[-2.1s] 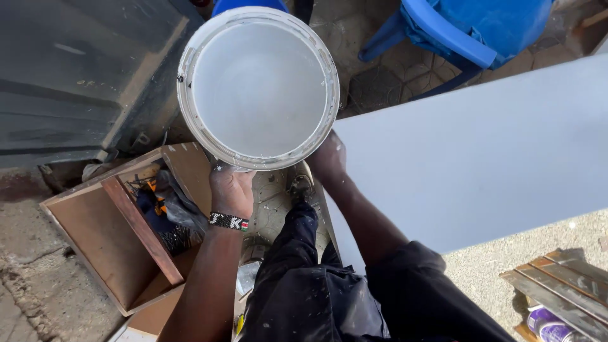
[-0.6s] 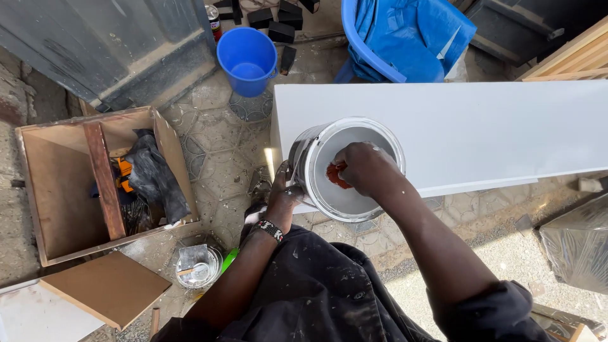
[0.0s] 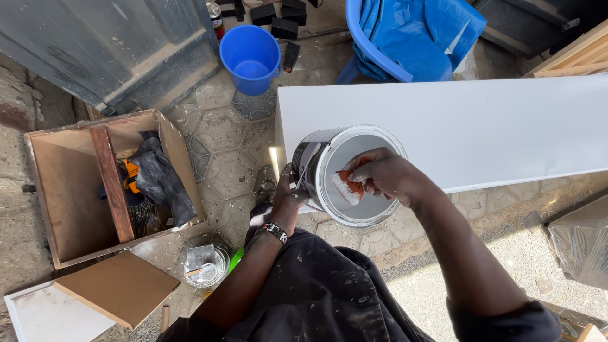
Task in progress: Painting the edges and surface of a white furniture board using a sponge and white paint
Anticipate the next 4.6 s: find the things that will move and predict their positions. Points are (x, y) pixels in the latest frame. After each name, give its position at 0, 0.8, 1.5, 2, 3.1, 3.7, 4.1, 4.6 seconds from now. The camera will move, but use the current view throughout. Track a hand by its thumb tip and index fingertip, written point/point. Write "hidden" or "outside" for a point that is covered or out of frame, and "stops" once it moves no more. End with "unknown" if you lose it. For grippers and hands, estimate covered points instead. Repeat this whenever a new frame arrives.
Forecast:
open tin of white paint: (346, 175) (332, 117) (316, 61) (320, 30) (316, 43) (312, 52) (318, 79) (330, 133)
paint-soaked orange sponge: (350, 184) (360, 133) (344, 122) (354, 123) (285, 120) (257, 133) (341, 126) (348, 129)
left hand: (308, 195)/(295, 161) (305, 123)/(298, 105) (286, 95)/(282, 85) (294, 49)/(293, 41) (288, 61)/(289, 53) (282, 70)/(282, 62) (284, 108)/(278, 93) (292, 166)/(283, 139)
right hand: (356, 177)/(348, 176) (361, 129)/(360, 132) (339, 117)/(341, 116) (352, 121)/(355, 120) (279, 118)/(281, 118) (251, 136)/(256, 132) (341, 121)/(341, 121) (352, 132)/(347, 125)

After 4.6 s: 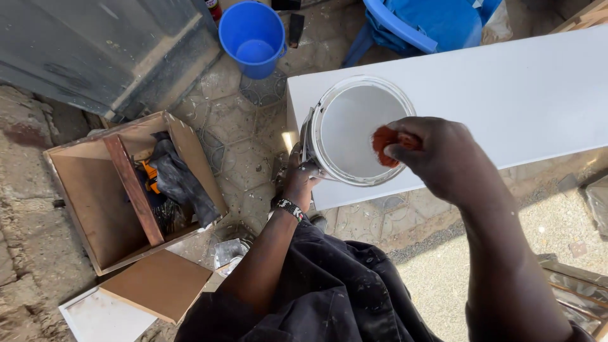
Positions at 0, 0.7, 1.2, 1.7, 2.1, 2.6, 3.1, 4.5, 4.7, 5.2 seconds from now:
open tin of white paint: (357, 132) (366, 166) (362, 164) (358, 161) (360, 159) (356, 147) (315, 86) (301, 33) (303, 34) (309, 33)
paint-soaked orange sponge: (388, 145) (356, 173) (365, 172) (371, 167) (367, 185) (394, 167) (377, 133) (405, 124) (282, 148) (279, 138)
left hand: (319, 172)/(306, 141) (327, 191)/(315, 154) (327, 190)/(316, 156) (324, 186)/(309, 154) (328, 180)/(314, 148) (325, 169)/(317, 146) (294, 121)/(288, 109) (280, 71)/(284, 60) (282, 72)/(286, 61) (286, 69)/(289, 57)
right hand: (393, 151)/(386, 140) (359, 171)/(357, 161) (369, 162)/(361, 165) (381, 164)/(371, 154) (377, 173)/(368, 175) (391, 156)/(384, 160) (381, 132)/(378, 133) (407, 119)/(408, 125) (276, 154)/(280, 147) (273, 140)/(277, 140)

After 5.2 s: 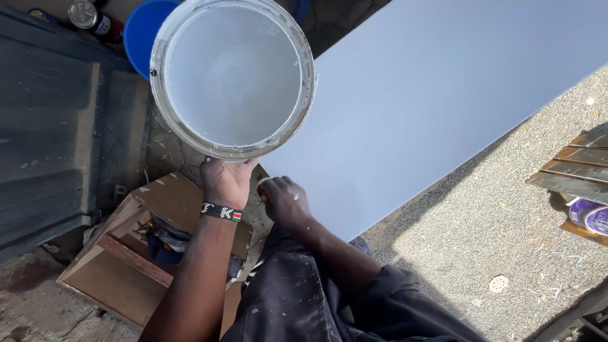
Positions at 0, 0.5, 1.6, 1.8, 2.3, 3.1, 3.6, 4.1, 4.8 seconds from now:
open tin of white paint: (233, 76) (230, 79) (287, 141) (339, 190) (415, 263) (408, 254) (416, 274) (397, 265) (278, 134)
paint-soaked orange sponge: (265, 189) (271, 180) (407, 215) (466, 282) (399, 280) outside outside (438, 324) (370, 157)
left hand: (229, 142)/(226, 117) (217, 138)/(216, 115) (278, 202)/(272, 184) (314, 242)/(293, 214) (365, 295)/(337, 252) (364, 290)/(329, 244) (380, 311)/(343, 255) (355, 297)/(341, 272) (269, 190)/(261, 173)
right hand: (260, 196)/(264, 192) (271, 187)/(270, 180) (415, 216)/(405, 214) (490, 283)/(477, 269) (402, 283)/(390, 265) outside outside/(443, 338) (439, 315)/(429, 302) (372, 154)/(372, 149)

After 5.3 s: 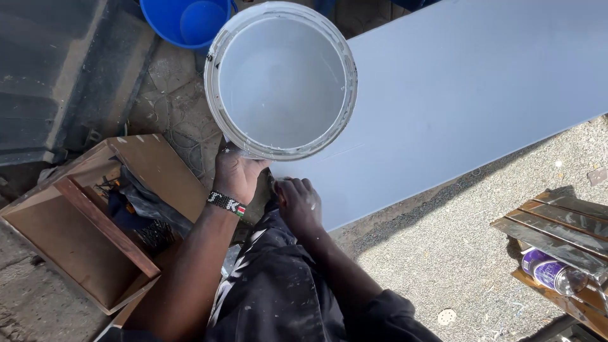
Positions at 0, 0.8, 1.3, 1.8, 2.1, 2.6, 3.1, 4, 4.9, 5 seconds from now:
open tin of white paint: (281, 82) (270, 99) (255, 94) (245, 89) (244, 89) (271, 113) (301, 153) (408, 267) (417, 287) (417, 287)
paint-soaked orange sponge: (280, 188) (407, 139) (422, 117) (394, 116) (252, 186) (323, 187) (399, 226) outside (425, 330) outside
left hand: (250, 141)/(250, 128) (240, 154)/(241, 135) (227, 149)/(226, 127) (215, 141)/(220, 121) (212, 136)/(220, 120) (237, 154)/(243, 137) (274, 203)/(274, 184) (356, 291)/(346, 243) (364, 304)/(359, 259) (367, 304)/(360, 259)
right hand: (279, 192)/(279, 188) (408, 132)/(410, 136) (424, 111)/(428, 116) (397, 113)/(401, 114) (251, 187)/(253, 181) (323, 187)/(324, 188) (414, 231)/(405, 215) outside/(434, 334) (441, 331)/(422, 315) outside/(439, 327)

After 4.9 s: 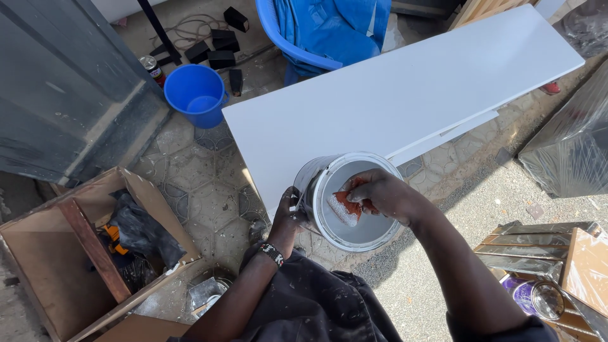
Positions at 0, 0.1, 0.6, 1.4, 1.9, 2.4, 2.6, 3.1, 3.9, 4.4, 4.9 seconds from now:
open tin of white paint: (347, 199) (347, 200) (340, 195) (260, 144) (230, 121) (235, 119) (234, 117) (231, 116) (237, 126) (245, 135) (276, 151)
paint-soaked orange sponge: (347, 206) (353, 207) (354, 211) (324, 166) (314, 167) (338, 160) (245, 198) (237, 202) (368, 139) (256, 203) (342, 169)
left hand: (308, 214)/(304, 188) (312, 215)/(306, 189) (310, 209)/(304, 185) (238, 175)/(228, 161) (210, 148)/(210, 141) (212, 144)/(215, 137) (214, 145)/(220, 138) (210, 133)/(217, 131) (212, 141)/(218, 138) (220, 156)/(222, 147) (247, 184)/(238, 170)
right hand: (355, 198)/(344, 197) (362, 198)/(353, 195) (360, 203)/(348, 201) (331, 167)/(328, 169) (312, 164)/(314, 169) (336, 158)/(337, 161) (242, 203)/(244, 199) (233, 211)/(236, 202) (369, 136)/(372, 137) (256, 199)/(259, 200) (353, 164)/(346, 160)

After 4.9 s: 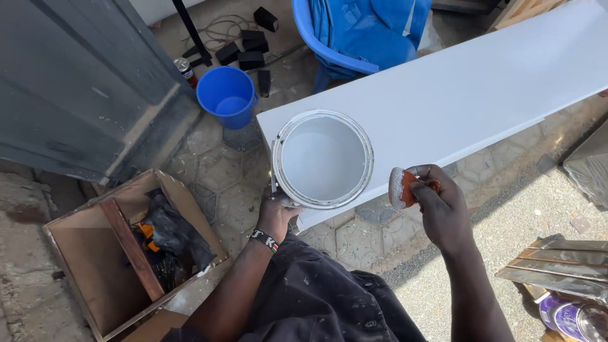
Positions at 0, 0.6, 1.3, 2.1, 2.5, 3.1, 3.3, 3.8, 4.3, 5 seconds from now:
open tin of white paint: (321, 161) (377, 215) (376, 217) (360, 209) (342, 201) (319, 186) (303, 174) (266, 122) (271, 122) (271, 137)
paint-soaked orange sponge: (403, 188) (361, 224) (381, 237) (378, 234) (351, 218) (340, 192) (371, 168) (344, 159) (344, 178) (309, 212)
left hand: (291, 194)/(281, 178) (332, 229)/(324, 195) (334, 239)/(322, 200) (331, 225)/(319, 197) (316, 217)/(305, 195) (290, 206)/(286, 194) (272, 194)/(267, 177) (244, 151)/(244, 141) (250, 148)/(252, 142) (254, 166)/(255, 159)
right hand: (415, 184)/(407, 178) (367, 224)/(362, 211) (389, 229)/(379, 230) (382, 223)/(372, 231) (353, 209)/(349, 214) (345, 181)/(331, 180) (382, 170)/(372, 168) (352, 155)/(346, 161) (350, 174)/(344, 178) (305, 212)/(306, 210)

